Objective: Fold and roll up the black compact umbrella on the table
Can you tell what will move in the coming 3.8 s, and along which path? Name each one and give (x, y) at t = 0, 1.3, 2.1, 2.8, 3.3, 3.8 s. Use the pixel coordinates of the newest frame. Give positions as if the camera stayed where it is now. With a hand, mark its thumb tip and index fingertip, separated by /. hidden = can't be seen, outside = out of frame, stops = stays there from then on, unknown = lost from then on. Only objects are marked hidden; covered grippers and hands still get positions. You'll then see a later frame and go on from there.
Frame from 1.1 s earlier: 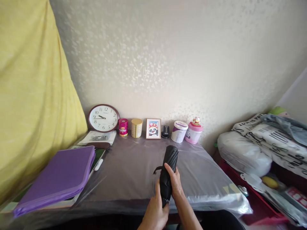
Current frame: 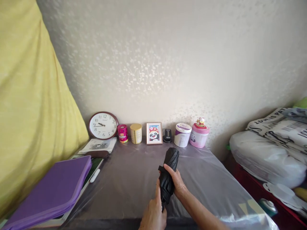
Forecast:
black compact umbrella: (168, 176) (165, 176) (165, 175) (162, 180) stops
left hand: (163, 207)/(157, 181) (165, 190)/(162, 174) (163, 195)/(164, 181) (159, 204)/(156, 179) (151, 214)/(154, 185) (150, 211)/(154, 186)
right hand: (166, 164)/(165, 166) (168, 173)/(167, 173) (165, 174)/(166, 176) (166, 166)/(164, 167) (163, 177)/(157, 175) (171, 181)/(172, 185)

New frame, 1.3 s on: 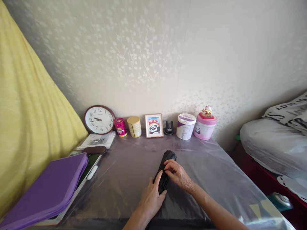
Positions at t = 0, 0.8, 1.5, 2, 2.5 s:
black compact umbrella: (165, 174) (164, 174) (160, 179) stops
left hand: (164, 190)/(161, 171) (161, 195)/(163, 179) (156, 205)/(154, 178) (148, 216)/(151, 185) (147, 212)/(151, 185)
right hand: (168, 171)/(166, 171) (163, 173)/(164, 174) (165, 164)/(163, 165) (162, 176)/(154, 174) (170, 181)/(171, 186)

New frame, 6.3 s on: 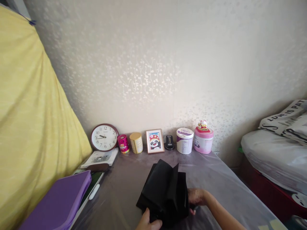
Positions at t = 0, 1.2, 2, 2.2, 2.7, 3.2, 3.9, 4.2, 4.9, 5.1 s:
black compact umbrella: (165, 193) (175, 202) (175, 203) (175, 203) (177, 203) (178, 204) (181, 205) (182, 205) (180, 205) (178, 205)
left hand: (161, 220)/(160, 207) outside/(159, 201) outside/(160, 210) outside/(157, 212) outside/(172, 203) (165, 229)/(172, 205) outside/(167, 203) outside/(167, 202) (165, 229)/(166, 201) (165, 229)/(165, 201)
right hand: (185, 210)/(184, 213) (177, 172)/(172, 169) (166, 176)/(164, 179) (166, 178)/(165, 180) (164, 180)/(162, 181) (166, 181)/(165, 184) (202, 178)/(196, 177) (208, 195)/(198, 189) (188, 188)/(179, 184) (185, 185)/(178, 183)

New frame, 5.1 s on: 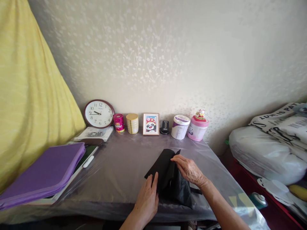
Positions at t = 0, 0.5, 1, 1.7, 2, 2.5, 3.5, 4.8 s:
left hand: (154, 194)/(156, 174) (154, 194)/(156, 174) (154, 195)/(153, 177) (159, 191)/(163, 176) (160, 191)/(162, 176) (158, 191)/(162, 176) (161, 190)/(161, 175) (154, 195)/(157, 179)
right hand: (177, 162)/(170, 160) (167, 155)/(161, 153) (157, 158)/(153, 158) (157, 162)/(154, 163) (157, 168)/(154, 166) (165, 151)/(163, 151) (185, 163)/(184, 167) (164, 152)/(164, 151)

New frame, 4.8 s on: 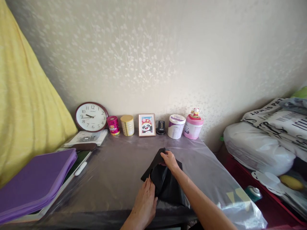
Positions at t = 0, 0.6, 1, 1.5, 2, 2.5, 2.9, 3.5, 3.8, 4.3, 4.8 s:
left hand: (152, 198)/(155, 181) (160, 188)/(162, 175) (156, 190)/(159, 174) (156, 190)/(158, 174) (157, 189)/(157, 174) (157, 187)/(155, 173) (157, 187)/(155, 173) (157, 188)/(155, 173) (160, 200)/(155, 173) (165, 193)/(155, 173) (154, 181)/(154, 175)
right hand: (161, 153)/(161, 151) (158, 160)/(155, 160) (156, 167)/(152, 167) (164, 151)/(162, 150) unknown

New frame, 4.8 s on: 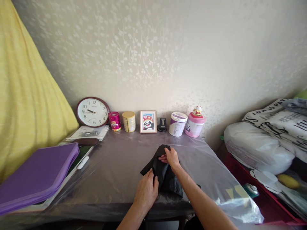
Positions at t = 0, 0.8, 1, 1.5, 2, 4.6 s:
left hand: (156, 176)/(156, 171) (155, 178)/(155, 170) (156, 179)/(155, 170) (155, 178)/(154, 171) (157, 187)/(159, 172) (150, 188)/(148, 165)
right hand: (165, 149)/(166, 147) (157, 163)/(153, 162) (159, 154)/(155, 154) (163, 154)/(160, 152) (157, 161)/(154, 160) (179, 165)/(175, 165)

